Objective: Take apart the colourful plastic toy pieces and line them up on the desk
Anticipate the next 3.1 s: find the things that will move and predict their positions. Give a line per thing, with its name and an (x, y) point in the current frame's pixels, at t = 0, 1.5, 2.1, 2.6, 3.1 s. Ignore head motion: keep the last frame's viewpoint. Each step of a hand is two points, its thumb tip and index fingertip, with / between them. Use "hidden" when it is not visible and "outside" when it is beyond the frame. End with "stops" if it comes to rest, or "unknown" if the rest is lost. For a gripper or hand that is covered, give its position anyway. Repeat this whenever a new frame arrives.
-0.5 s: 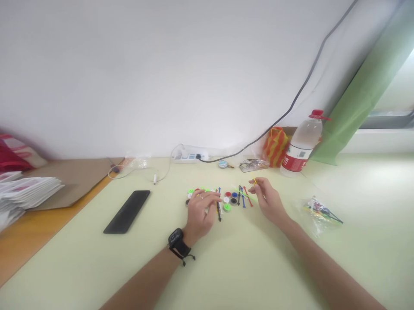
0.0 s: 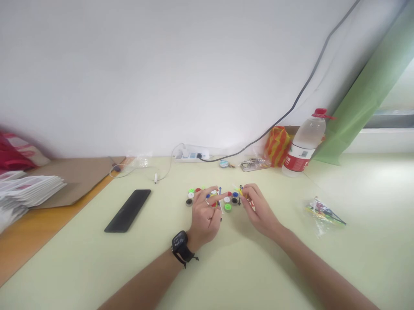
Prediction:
yellow plastic stick: (245, 196) (259, 188) (250, 196) hidden hidden
left hand: (218, 206)/(221, 223) (244, 232)/(245, 233) (236, 223)/(240, 223) (247, 235)/(248, 206) (244, 236)/(247, 208)
right hand: (244, 198)/(242, 201) (258, 195)/(256, 184) (247, 199)/(242, 194) (245, 201)/(239, 197) (242, 202)/(242, 209)

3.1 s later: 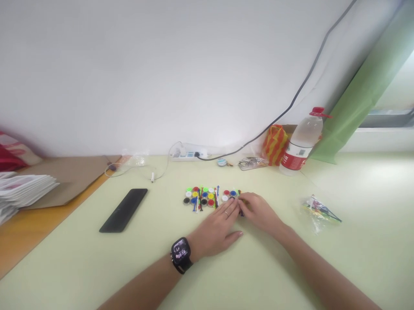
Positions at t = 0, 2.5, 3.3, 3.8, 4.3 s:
left hand: (242, 235)/(245, 207) (260, 180)/(259, 161) (210, 145)/(235, 173) (200, 138)/(206, 166) (243, 166)/(242, 181)
right hand: (240, 201)/(240, 207) (206, 170)/(204, 170) (228, 149)/(229, 192) (201, 169)/(212, 180) (234, 140)/(224, 165)

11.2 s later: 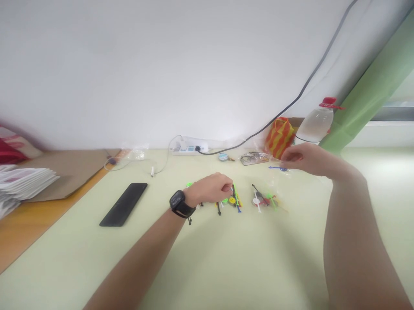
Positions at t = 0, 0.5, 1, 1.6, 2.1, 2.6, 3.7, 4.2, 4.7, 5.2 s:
clear plastic bag: (279, 172) (278, 164) (283, 163) (278, 160) (276, 156) (281, 160) (280, 157) (273, 154) (260, 155) (258, 153)
blue disc-and-stick toy: (283, 168) (285, 164) (286, 161) (283, 167) (285, 164) (290, 168) (281, 225) stops
left hand: (230, 193)/(221, 192) (230, 193)/(220, 192) (236, 188)/(233, 187) (237, 188)/(238, 186) (237, 189)/(238, 190) (236, 192)/(237, 193) (236, 193)/(237, 194) (235, 193)/(235, 195) (234, 195)/(234, 196) (235, 190)/(237, 191)
right hand: (283, 165)/(286, 167) (286, 161)/(291, 164) (285, 156)/(292, 161) (281, 159)/(290, 162) (278, 158)/(285, 160) (276, 159)/(285, 162) (287, 150)/(288, 156) (290, 157)/(289, 155) (269, 155)/(269, 151) (251, 182)/(252, 183)

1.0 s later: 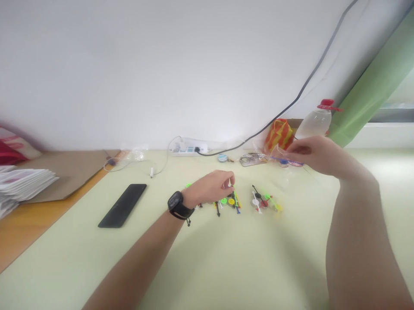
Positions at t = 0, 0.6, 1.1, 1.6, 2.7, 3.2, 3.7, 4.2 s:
clear plastic bag: (282, 164) (277, 160) (274, 157) (280, 160) (279, 158) (272, 154) (259, 156) (257, 153)
blue disc-and-stick toy: (285, 162) (282, 168) (284, 165) (289, 169) (280, 226) stops
left hand: (235, 189)/(232, 188) (236, 189)/(237, 186) (236, 190)/(237, 191) (235, 192)/(236, 194) (236, 194)/(236, 195) (234, 194)/(234, 195) (233, 195)/(233, 197) (234, 190)/(236, 192)
right hand: (283, 156)/(291, 161) (280, 160)/(289, 163) (277, 159)/(284, 160) (275, 160)/(284, 163) (286, 151)/(287, 157) (290, 158)/(288, 156) (268, 156)/(269, 152) (250, 183)/(251, 184)

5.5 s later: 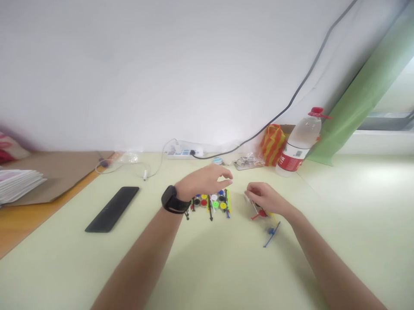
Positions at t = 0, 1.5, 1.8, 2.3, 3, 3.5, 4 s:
white plastic disc: (248, 198) (236, 195) (234, 192) hidden hidden hidden (236, 193)
white plastic stick: (252, 205) (248, 198) stops
black plastic disc: hidden hidden (261, 202) (258, 191) (245, 184) (244, 189) (243, 194)
black plastic stick: hidden hidden (262, 202) (255, 188) (251, 181) (254, 193) (257, 195)
red plastic stick: (257, 215) (257, 215) (257, 215) (257, 215) (257, 215) (257, 215) (256, 207)
left hand: (234, 182)/(234, 182) (236, 200)/(239, 202) (236, 196)/(239, 193) (238, 193)/(240, 189) (247, 192)/(248, 192) (247, 205)/(246, 208) (240, 197)/(244, 194)
right hand: (246, 193)/(252, 199) (257, 197)/(255, 200) (264, 200)/(259, 202) (262, 194)/(260, 194) (252, 189)/(247, 186) (260, 197)/(257, 198) (261, 213)/(263, 213)

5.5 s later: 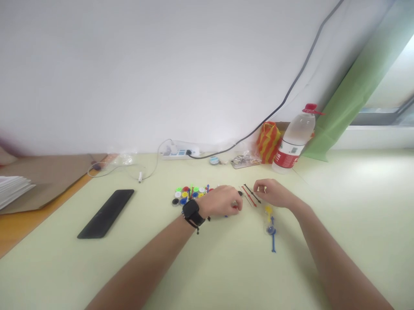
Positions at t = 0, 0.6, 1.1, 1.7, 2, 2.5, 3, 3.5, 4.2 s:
yellow plastic disc: (268, 209) (269, 210) (260, 192) (244, 187) (245, 184) (244, 184) (245, 201) (240, 198) (240, 198)
yellow plastic stick: (268, 216) (268, 215) (260, 193) (246, 184) (246, 181) (247, 181) (250, 189) (251, 194) (251, 194)
blue disc-and-stick toy: (272, 231) (272, 231) (272, 231) (272, 231) (272, 231) (272, 231) (272, 231) (272, 231) (258, 214)
left hand: (237, 210)/(240, 213) (235, 206)/(238, 205) (240, 199)/(239, 195) (235, 201)/(237, 197) (235, 201)/(238, 196) (245, 191)/(249, 179) (247, 206)/(250, 204) (239, 203)/(244, 196) (243, 202)/(241, 191)
right hand: (259, 194)/(256, 196) (276, 213)/(268, 212) (260, 196)/(261, 198) (242, 182)/(248, 186) (244, 180)/(249, 183) (248, 188)/(246, 184) (253, 190)/(247, 185) (281, 234)/(266, 225) (257, 212)/(258, 216)

